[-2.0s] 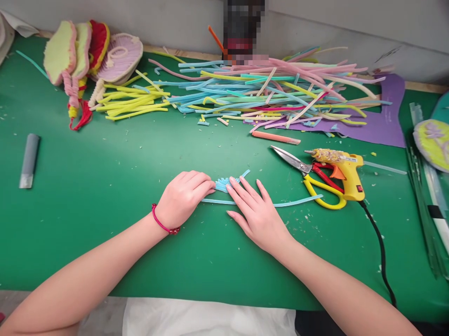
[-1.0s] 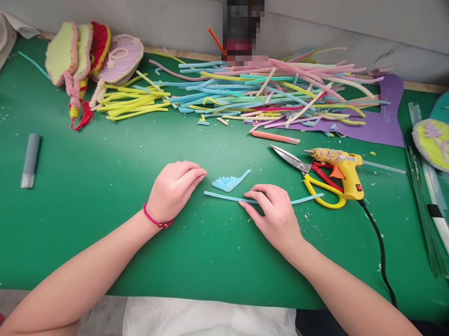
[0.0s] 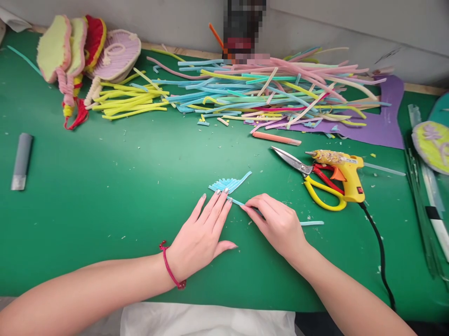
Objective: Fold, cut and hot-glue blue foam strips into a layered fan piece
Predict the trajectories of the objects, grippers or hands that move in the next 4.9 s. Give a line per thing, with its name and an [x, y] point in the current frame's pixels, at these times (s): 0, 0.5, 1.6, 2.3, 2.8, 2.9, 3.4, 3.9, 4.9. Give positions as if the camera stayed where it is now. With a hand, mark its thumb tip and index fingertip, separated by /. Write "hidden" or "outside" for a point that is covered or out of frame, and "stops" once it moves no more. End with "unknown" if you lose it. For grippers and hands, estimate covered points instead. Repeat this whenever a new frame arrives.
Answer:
long light-blue strip: [241, 204] [243, 204] [243, 204] [243, 205] [243, 206] [243, 206] [249, 207] [246, 207] [275, 164]
left hand: [238, 243]/[231, 202] [238, 237]/[231, 198] [237, 232]/[231, 193] stops
right hand: [247, 207]/[246, 211] [248, 206]/[249, 210] [248, 206]/[248, 210] [247, 207]/[248, 212] [248, 207]/[248, 213] [247, 207]/[248, 212] [240, 201]/[237, 200] [238, 202]/[234, 200] [238, 192]/[233, 196]

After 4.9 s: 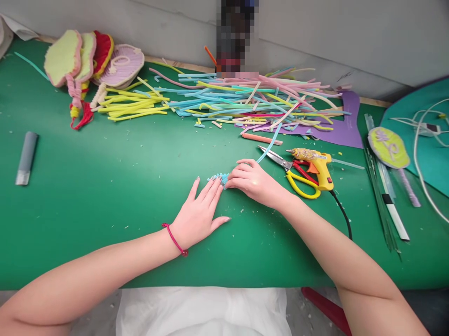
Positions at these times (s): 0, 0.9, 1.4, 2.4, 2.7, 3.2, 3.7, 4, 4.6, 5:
blue layered fan piece: [223, 178] [223, 178] [223, 178] [228, 179] [228, 179] [223, 162] [215, 160] [218, 162] stops
long light-blue strip: [261, 159] [259, 160] [251, 190] stops
yellow hot glue gun: [316, 162] [316, 162] [316, 160] [298, 156] [287, 157] [286, 156] [268, 163] [268, 164] [265, 167] [265, 168]
left hand: [230, 216]/[225, 185] [230, 216]/[227, 189] [231, 216]/[227, 189] [223, 181]/[222, 171] [222, 184]/[221, 179] [226, 174]/[217, 166] [222, 166]/[213, 161] [223, 166]/[216, 163] [221, 169]/[219, 166] [220, 169]/[219, 166]
right hand: [231, 182]/[227, 187] [244, 197]/[234, 178] [318, 162]/[323, 167] [302, 164]/[294, 166] [294, 167]/[287, 167] [270, 176]/[287, 162] [258, 183]/[273, 166] [256, 185]/[272, 167] [256, 188]/[270, 170] [257, 187]/[271, 171]

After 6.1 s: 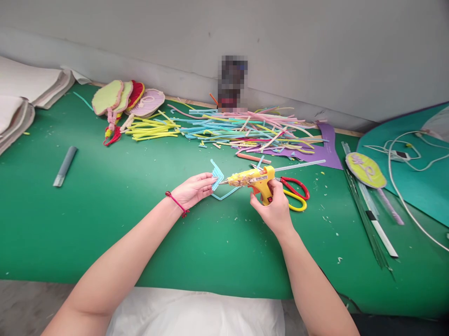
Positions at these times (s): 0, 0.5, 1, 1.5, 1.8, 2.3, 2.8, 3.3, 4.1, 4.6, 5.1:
blue layered fan piece: [218, 175] [218, 176] [219, 176] [220, 175] [221, 176] [222, 177] [223, 179] [224, 179] [224, 182] [225, 183] [222, 180]
yellow hot glue gun: [259, 178] [263, 177] [265, 177] [266, 176] [267, 176] [268, 176] [268, 175] [269, 174] [268, 174] [275, 172] [307, 175]
left hand: [218, 181]/[218, 178] [219, 181]/[218, 178] [221, 182]/[218, 179] [221, 181]/[219, 179] [222, 181]/[220, 179] [223, 183]/[221, 182] [224, 184]/[222, 185] [225, 185]/[223, 186] [225, 186]/[223, 188] [226, 187]/[223, 188] [224, 184]/[220, 184]
right hand: [252, 195]/[263, 183] [254, 194]/[266, 181] [257, 193]/[268, 182] [256, 194]/[267, 182] [257, 193]/[268, 182] [257, 193]/[268, 181] [258, 192]/[269, 181] [258, 192]/[269, 180] [259, 191]/[269, 180] [263, 186]/[277, 176] [295, 179]/[306, 184]

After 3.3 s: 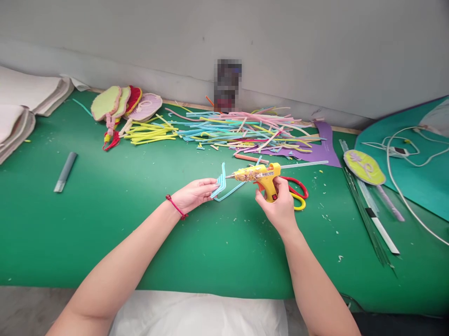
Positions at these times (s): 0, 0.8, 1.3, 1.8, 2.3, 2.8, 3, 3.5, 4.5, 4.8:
blue layered fan piece: [222, 181] [222, 184] [222, 184] [220, 181] [216, 179] [212, 179] [215, 181] [231, 199] [224, 187] [225, 194]
long light-blue strip: [239, 187] [239, 187] [239, 187] [239, 187] [239, 187] [241, 181] [240, 179] [241, 177] [245, 188] [244, 190]
yellow hot glue gun: [265, 175] [264, 174] [271, 172] [304, 174] [306, 179] stops
left hand: [222, 186]/[220, 188] [223, 187]/[221, 190] [223, 188]/[221, 190] [221, 186]/[218, 185] [218, 184]/[213, 179] [214, 180]/[209, 177] [216, 183]/[213, 180] [229, 199]/[230, 198] [223, 188]/[222, 185] [221, 193]/[222, 191]
right hand: [256, 192]/[267, 181] [257, 191]/[267, 180] [261, 186]/[274, 176] [293, 178]/[304, 183] [273, 181]/[272, 179] [237, 195]/[230, 194] [241, 190]/[237, 185] [250, 183]/[249, 175] [244, 184]/[242, 188] [244, 185]/[243, 190]

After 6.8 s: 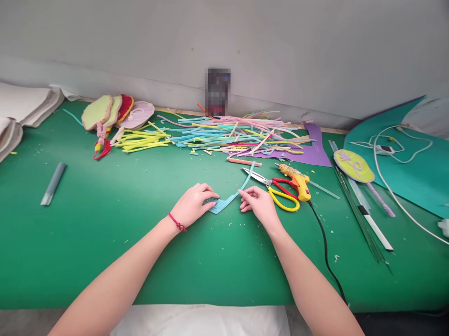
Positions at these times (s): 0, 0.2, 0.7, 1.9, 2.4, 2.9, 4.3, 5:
left hand: [215, 202]/[220, 200] [214, 199]/[217, 200] [216, 202]/[218, 203] [203, 206]/[204, 203] [204, 205]/[204, 204] [205, 204]/[205, 206] [206, 206]/[207, 204] [206, 206]/[208, 204]
right hand: [238, 189]/[242, 196] [240, 191]/[241, 193] [226, 203]/[223, 203] [235, 199]/[227, 198] [231, 201]/[225, 200] [232, 201]/[226, 200] [229, 206]/[223, 205] [228, 206]/[223, 205]

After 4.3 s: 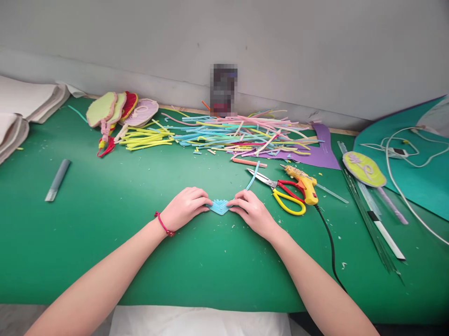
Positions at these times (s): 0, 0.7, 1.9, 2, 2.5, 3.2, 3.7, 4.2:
long light-blue strip: [243, 191] [242, 192] [234, 192] [233, 192] [237, 189] stops
left hand: [209, 207]/[210, 205] [209, 207]/[211, 204] [191, 199]/[194, 198] [192, 200]/[195, 199] [203, 203]/[204, 202] [205, 203]/[207, 204] [204, 202]/[207, 204] [201, 202]/[204, 199]
right hand: [232, 207]/[226, 206] [232, 207]/[226, 207] [242, 193]/[233, 191] [237, 196]/[230, 195] [223, 205]/[219, 205] [221, 205]/[218, 206] [221, 206]/[218, 207] [227, 200]/[223, 199]

